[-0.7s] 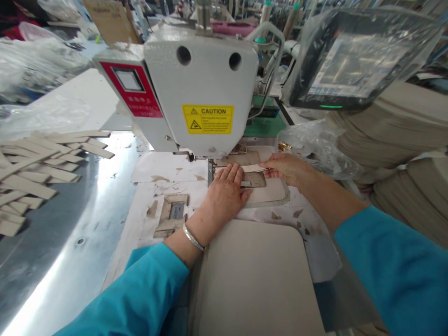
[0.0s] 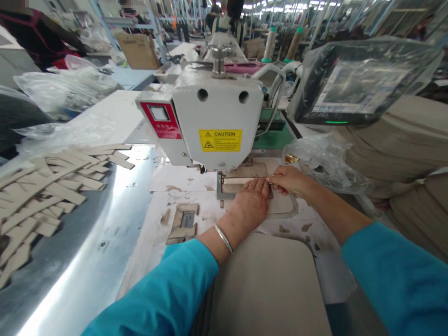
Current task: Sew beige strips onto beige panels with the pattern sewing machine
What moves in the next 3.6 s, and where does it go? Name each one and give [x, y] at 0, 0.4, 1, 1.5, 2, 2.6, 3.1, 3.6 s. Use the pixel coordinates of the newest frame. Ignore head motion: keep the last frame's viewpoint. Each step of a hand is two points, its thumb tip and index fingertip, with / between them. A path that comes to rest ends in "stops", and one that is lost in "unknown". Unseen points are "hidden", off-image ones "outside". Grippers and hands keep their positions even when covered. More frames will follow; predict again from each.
beige panel: [270, 198] [261, 192] [261, 193] [251, 191] [228, 192] [230, 188] [252, 187] [259, 187]
beige strip: [245, 181] [249, 182] [248, 181] [240, 181] [217, 181] [219, 177] [242, 177] hidden
gold metal buckle: [271, 182] [272, 180] [272, 181] [263, 181] [240, 181] [243, 177] [265, 177] hidden
left hand: [267, 199]/[268, 183] [246, 200]/[236, 183] [242, 201]/[238, 189] [229, 201]/[227, 193] [208, 200]/[203, 196] [212, 196]/[207, 189] [226, 202]/[224, 189] [225, 206]/[225, 188]
right hand: [268, 180]/[273, 181] [267, 180]/[273, 181] [271, 181]/[274, 182] [262, 181]/[266, 183] [239, 183]/[242, 183] [241, 178]/[244, 180] [264, 177]/[268, 181] unknown

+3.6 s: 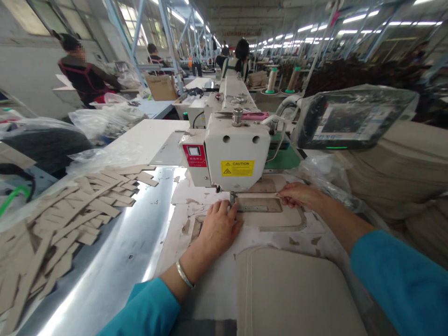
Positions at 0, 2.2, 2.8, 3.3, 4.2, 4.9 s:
beige panel: [294, 294] [337, 262] [324, 227] [271, 207] [264, 206] [266, 207]
left hand: [238, 222]/[237, 205] [275, 274]/[281, 243] [274, 280]/[276, 252] [270, 273]/[259, 238] [269, 262]/[259, 233] [266, 257]/[257, 232]

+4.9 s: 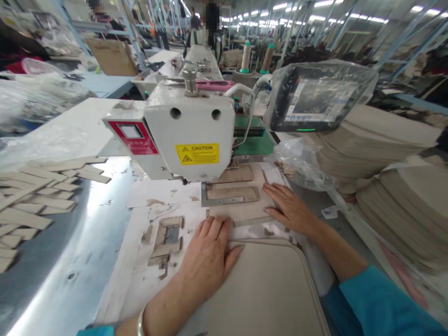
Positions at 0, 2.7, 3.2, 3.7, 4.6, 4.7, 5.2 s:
beige strip: hidden hidden [210, 218] [247, 205] [240, 187] [239, 187] [236, 188]
gold metal buckle: hidden [277, 197] [274, 194] [254, 201] [257, 184] [256, 184] [251, 184]
right hand: [268, 208]/[264, 190] [270, 200]/[272, 200] [276, 199]/[273, 193] [257, 207]/[248, 202] [248, 183]/[254, 185] [248, 182]/[253, 185] [244, 183]/[251, 188]

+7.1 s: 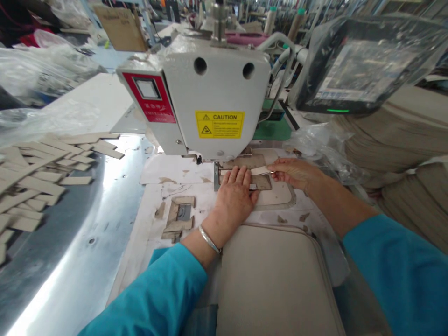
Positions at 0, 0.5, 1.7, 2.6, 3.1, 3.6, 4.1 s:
beige panel: [260, 182] hidden [258, 182] [250, 182] [221, 183] [217, 178] [243, 175]
beige strip: [253, 171] [253, 171] [245, 173] [239, 173] [215, 173] [212, 168] [234, 168]
gold metal buckle: [272, 172] [272, 170] [269, 172] [262, 172] [238, 172] [234, 168] [258, 168]
right hand: [263, 168]/[274, 168] [265, 171]/[273, 170] [265, 173]/[271, 172] [261, 172]/[265, 175] [237, 174]/[241, 176] [233, 169]/[236, 171] [257, 168]/[261, 172]

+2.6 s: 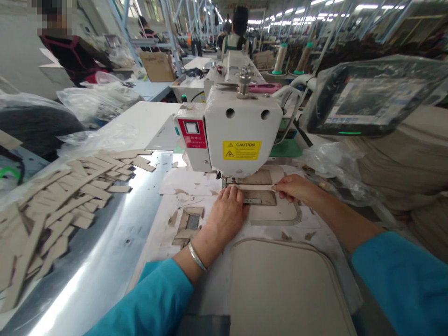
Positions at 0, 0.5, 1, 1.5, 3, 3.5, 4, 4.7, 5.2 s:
beige panel: [265, 197] [240, 197] [237, 192] [258, 191] [319, 210] hidden hidden hidden hidden
beige strip: [253, 188] [231, 187] [228, 182] [248, 182] [316, 200] hidden hidden hidden hidden
gold metal buckle: [275, 188] [252, 186] [248, 183] [271, 183] [340, 206] hidden hidden hidden hidden
beige panel: [287, 291] [287, 291] [287, 291] [287, 291] [287, 291] [287, 291] [335, 294] [274, 195] [269, 194]
left hand: [246, 206]/[241, 195] [222, 204]/[219, 198] [221, 200]/[216, 191] [252, 211]/[253, 205] [304, 191]/[311, 188] [286, 269]/[286, 245] [270, 240]/[270, 241] [275, 255]/[262, 220] [276, 256]/[263, 219]
right hand: [274, 188]/[279, 191] [252, 188]/[255, 191] [247, 183]/[250, 186] [270, 183]/[275, 187] [342, 210]/[353, 220] unknown

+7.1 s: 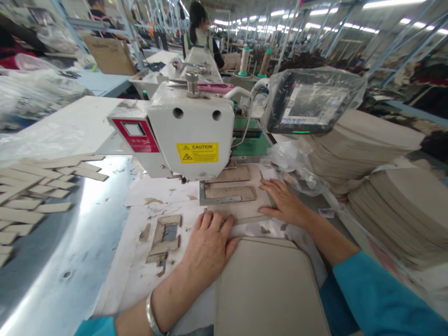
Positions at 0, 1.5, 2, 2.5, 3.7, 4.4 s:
beige strip: [53, 207] [53, 207] [69, 205] [87, 203] [231, 210] [243, 200]
gold metal buckle: hidden hidden [263, 189] [241, 257] [241, 213] [252, 200]
left hand: [237, 237]/[233, 220] [115, 240]/[124, 238] [70, 208]/[80, 211] [97, 202]/[96, 210] [228, 215]/[237, 212] [239, 203]/[239, 196]

